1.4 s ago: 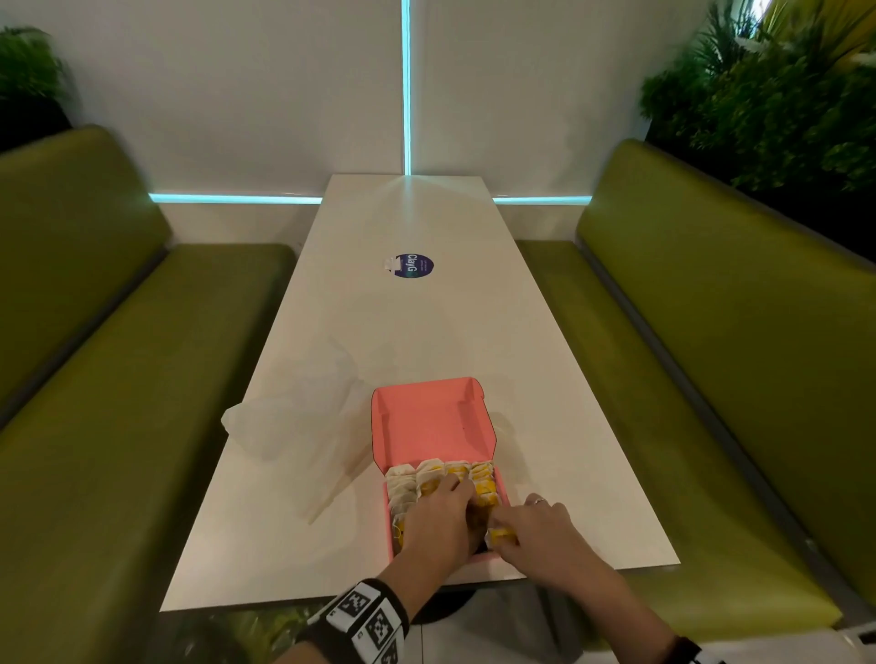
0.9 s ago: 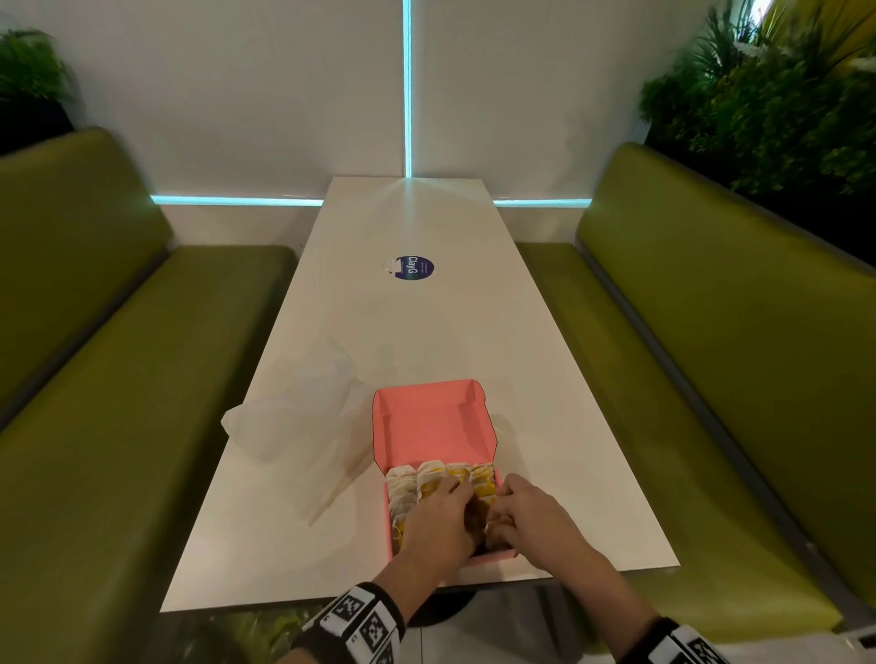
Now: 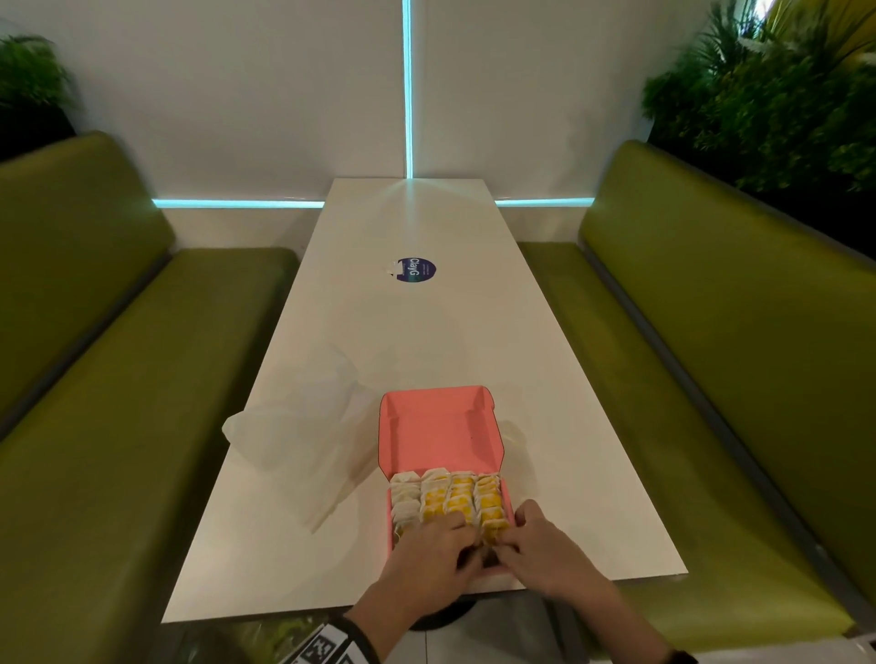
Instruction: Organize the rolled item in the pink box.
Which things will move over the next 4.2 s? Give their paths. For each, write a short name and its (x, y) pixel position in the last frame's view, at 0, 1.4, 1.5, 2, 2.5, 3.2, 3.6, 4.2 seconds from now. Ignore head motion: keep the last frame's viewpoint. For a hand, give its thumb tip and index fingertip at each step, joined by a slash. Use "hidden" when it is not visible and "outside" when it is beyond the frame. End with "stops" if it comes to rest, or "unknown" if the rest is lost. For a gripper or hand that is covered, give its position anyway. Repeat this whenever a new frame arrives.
rolled tea bag with yellow tag: hidden (436, 488) (440, 500) (452, 473) (451, 485) (497, 428) (476, 443) (467, 447)
left hand: (486, 550)/(481, 544) (419, 437)/(457, 433) (409, 431)/(456, 427) (444, 476)/(452, 471) (449, 481)/(446, 478) (434, 453)/(446, 441) (482, 456)/(473, 437) (463, 442)/(468, 437)
right hand: (497, 535)/(498, 548) (453, 519)/(456, 489) (439, 526)/(437, 492) (449, 478)/(457, 452) (458, 466)/(456, 470) (506, 414)/(503, 427) (490, 432)/(484, 440) (459, 457)/(472, 446)

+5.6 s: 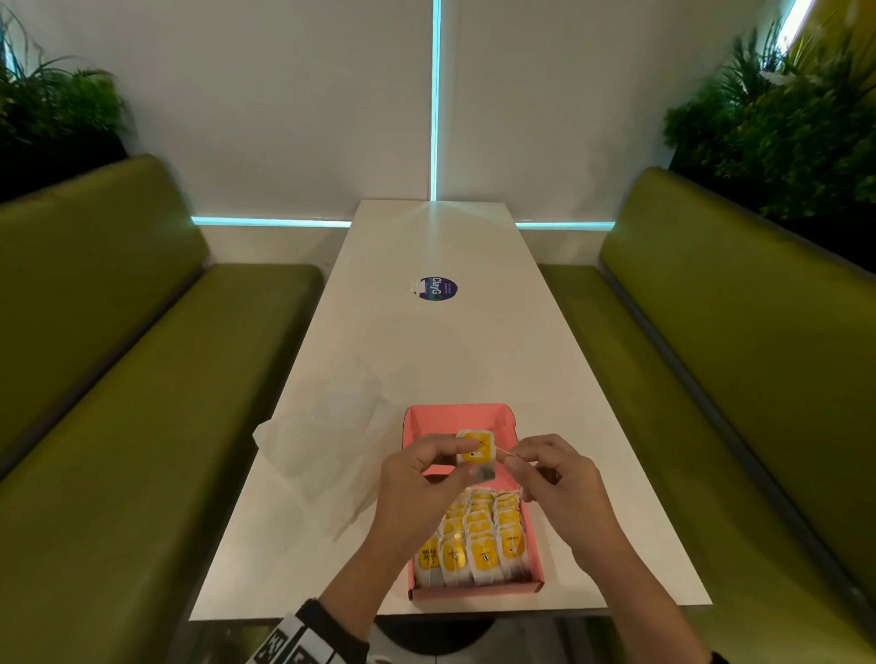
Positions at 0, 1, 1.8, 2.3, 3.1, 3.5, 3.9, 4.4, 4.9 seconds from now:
rolled tea bag with yellow tag: (476, 452) (496, 473) (495, 457) (499, 456) (524, 554) (518, 570) (519, 578) (516, 571) (512, 564)
left hand: (478, 466)/(479, 446) (483, 476)/(494, 472) (484, 465)/(494, 438) (499, 475)/(499, 433) (527, 564)/(512, 508) (508, 562)/(510, 511) (508, 559)/(510, 508) (504, 552)/(508, 503) (493, 550)/(508, 508)
right hand: (503, 459)/(498, 462) (493, 478)/(485, 461) (478, 481)/(481, 471) (499, 477)/(503, 472) (510, 553)/(508, 548) (518, 559)/(505, 554) (519, 578)/(513, 567) (520, 578)/(515, 574) (516, 544)/(511, 544)

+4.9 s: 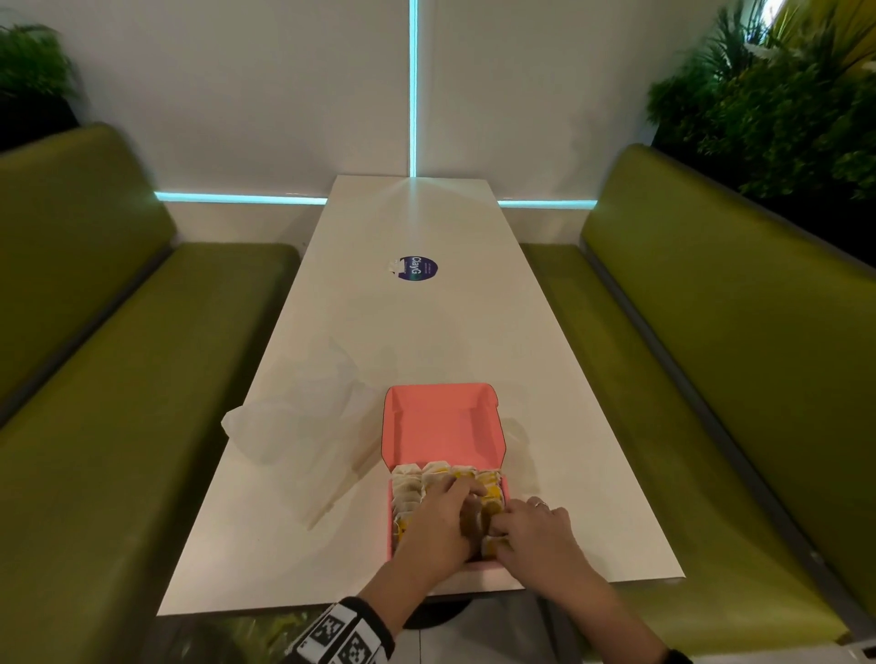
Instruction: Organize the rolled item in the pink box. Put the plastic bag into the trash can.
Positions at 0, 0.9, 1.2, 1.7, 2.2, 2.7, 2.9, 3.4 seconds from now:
pink cardboard box: (446, 471) (448, 463) (448, 422) (449, 411) (449, 411) (449, 411) (449, 411) hidden
translucent white plastic bag: (305, 429) (305, 429) (305, 429) (309, 423) (336, 437) (179, 497) (85, 538) outside
rolled tea bag with yellow tag: (491, 545) (485, 455) (485, 455) (485, 455) (485, 455) (485, 455) (485, 455) hidden
left hand: (472, 532)/(487, 490) (413, 567)/(414, 561) (404, 498)/(412, 498) (330, 478)/(330, 464) (339, 459)/(344, 450) (201, 500)/(196, 474) (117, 545)/(98, 536) outside
right hand: (495, 526)/(490, 526) (492, 540)/(493, 540) (494, 489)/(490, 494) (495, 481)/(488, 451) (310, 480)/(320, 406) (213, 478)/(187, 473) (107, 603)/(124, 507) outside

